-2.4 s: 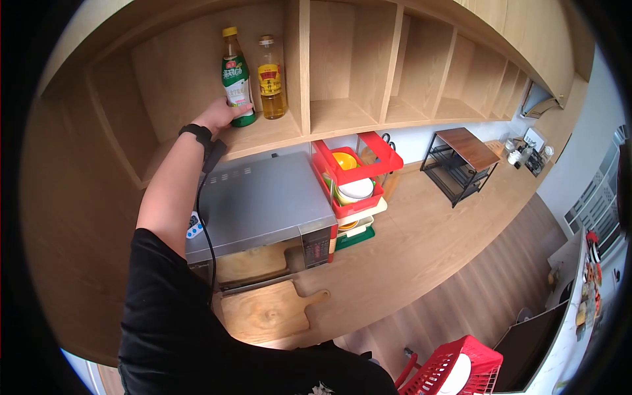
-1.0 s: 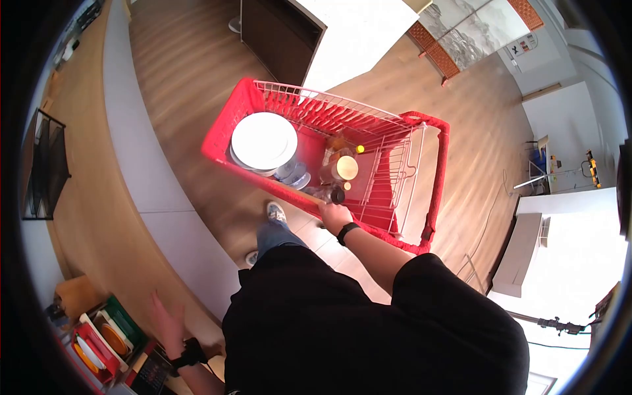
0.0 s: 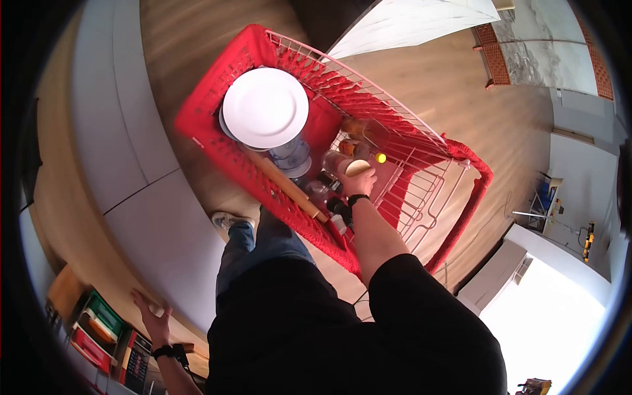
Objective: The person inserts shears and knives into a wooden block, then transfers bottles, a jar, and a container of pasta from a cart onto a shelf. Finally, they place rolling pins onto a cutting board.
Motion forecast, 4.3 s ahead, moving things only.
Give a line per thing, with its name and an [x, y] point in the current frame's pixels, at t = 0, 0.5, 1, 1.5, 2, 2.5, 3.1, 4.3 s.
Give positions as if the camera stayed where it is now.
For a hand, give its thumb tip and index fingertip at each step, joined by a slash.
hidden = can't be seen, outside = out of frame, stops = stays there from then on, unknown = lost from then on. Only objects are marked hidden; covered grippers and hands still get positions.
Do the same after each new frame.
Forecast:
clear wooden-lidded jar containing a white and red bottle: [346, 168] [363, 197] hidden hidden hidden hidden hidden hidden
right hand: [339, 175]/[371, 169] [369, 213]/[416, 178] unknown

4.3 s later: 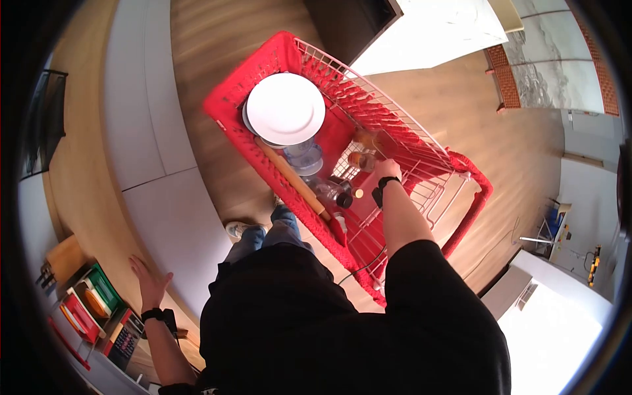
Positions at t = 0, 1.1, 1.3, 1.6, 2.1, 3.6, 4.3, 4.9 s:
yellow-capped bottle with yellow-orange label: [366, 162] [134, 361] hidden hidden hidden hidden hidden hidden
dark sauce bottle with gold cap: [347, 188] [347, 188] [347, 188] [347, 188] [347, 188] [347, 188] [344, 186] [360, 179]
right hand: [375, 161]/[384, 166] outside [137, 369]/[106, 362] [138, 353]/[117, 337] [148, 338]/[135, 329] [358, 157]/[361, 156] [349, 183]/[359, 186] [366, 177]/[377, 180]

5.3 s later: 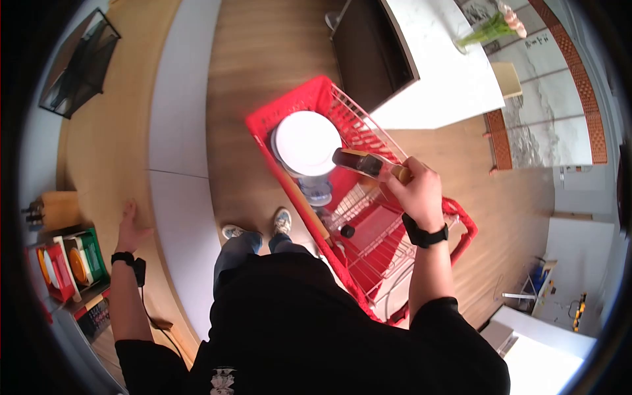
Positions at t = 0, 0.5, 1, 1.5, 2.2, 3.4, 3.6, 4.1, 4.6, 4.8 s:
dark sauce bottle with gold cap: [369, 165] [91, 214] [44, 231] hidden hidden hidden hidden hidden hidden hidden
left hand: [147, 232]/[132, 200] [191, 236]/[134, 159] [103, 241]/[79, 187] unknown
right hand: [390, 175]/[405, 177] [112, 167]/[147, 146] [68, 240]/[58, 187] [54, 144]/[50, 110] [145, 69]/[150, 65] [203, 85]/[212, 80] [213, 112]/[221, 106] [366, 177]/[369, 175] [373, 198]/[378, 198] [350, 219]/[357, 220]

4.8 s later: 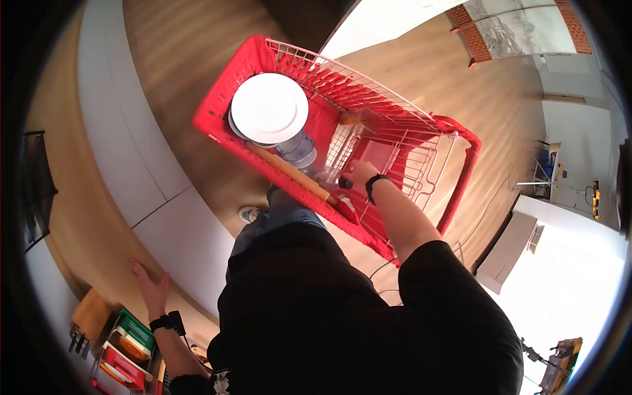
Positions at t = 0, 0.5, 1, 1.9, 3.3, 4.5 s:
clear bottle with black cap: [331, 178] [331, 181] [349, 156] [61, 260] hidden hidden
left hand: [163, 275]/[133, 259] [163, 277]/[133, 260] [158, 269]/[132, 260] [119, 298]/[78, 269] unknown
right hand: [344, 172]/[351, 169] [334, 184]/[347, 183] [369, 159]/[375, 145] [96, 320]/[51, 260] [231, 245]/[219, 220] [374, 150]/[379, 134]

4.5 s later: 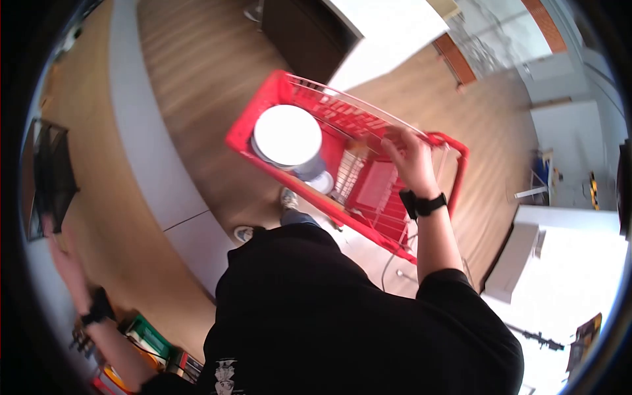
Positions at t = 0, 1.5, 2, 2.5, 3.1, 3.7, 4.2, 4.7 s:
straight wooden rolling pin: [318, 197] [318, 197] [304, 186] [309, 186] [315, 161] [262, 231] [209, 339] [237, 357]
wooden rolling pin with handles: [313, 195] [313, 195] [311, 191] [317, 191] [324, 163] [259, 197] [257, 147] [218, 203]
left hand: [69, 236]/[52, 228] [190, 274]/[154, 250] [189, 272]/[154, 250] [187, 272]/[153, 251] [184, 236]/[154, 227] [191, 276]/[190, 273] [237, 368]/[232, 375] [257, 376]/[252, 379]
right hand: [388, 144]/[390, 134] [319, 203]/[322, 198] [320, 206]/[328, 198] [334, 206]/[336, 199] [365, 192]/[359, 178] [321, 191]/[302, 190] [283, 188]/[292, 194] [255, 243]/[264, 242]

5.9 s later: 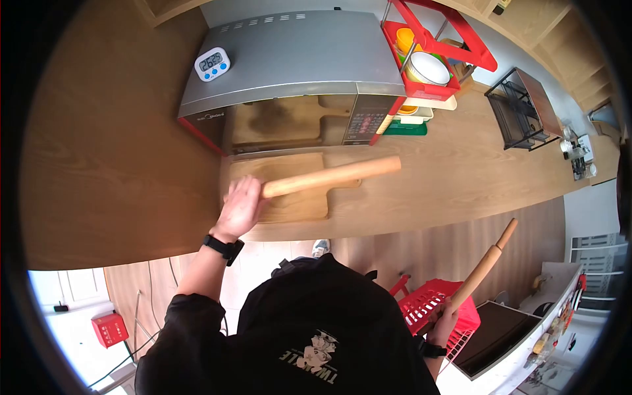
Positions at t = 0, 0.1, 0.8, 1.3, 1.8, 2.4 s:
straight wooden rolling pin: [316, 179] [308, 177] [284, 154] stops
wooden rolling pin with handles: [475, 278] [474, 280] [467, 289] [435, 265] [327, 209] [290, 166]
left hand: [265, 200]/[266, 181] [260, 193]/[267, 176] [248, 165]/[253, 150] [333, 235]/[340, 211] [311, 217]/[320, 199] [275, 178]/[273, 158]
right hand: [450, 298]/[447, 307] [449, 299]/[445, 308] [442, 308]/[439, 312] [428, 296]/[438, 293] [419, 270]/[422, 257] [421, 314]/[423, 310]

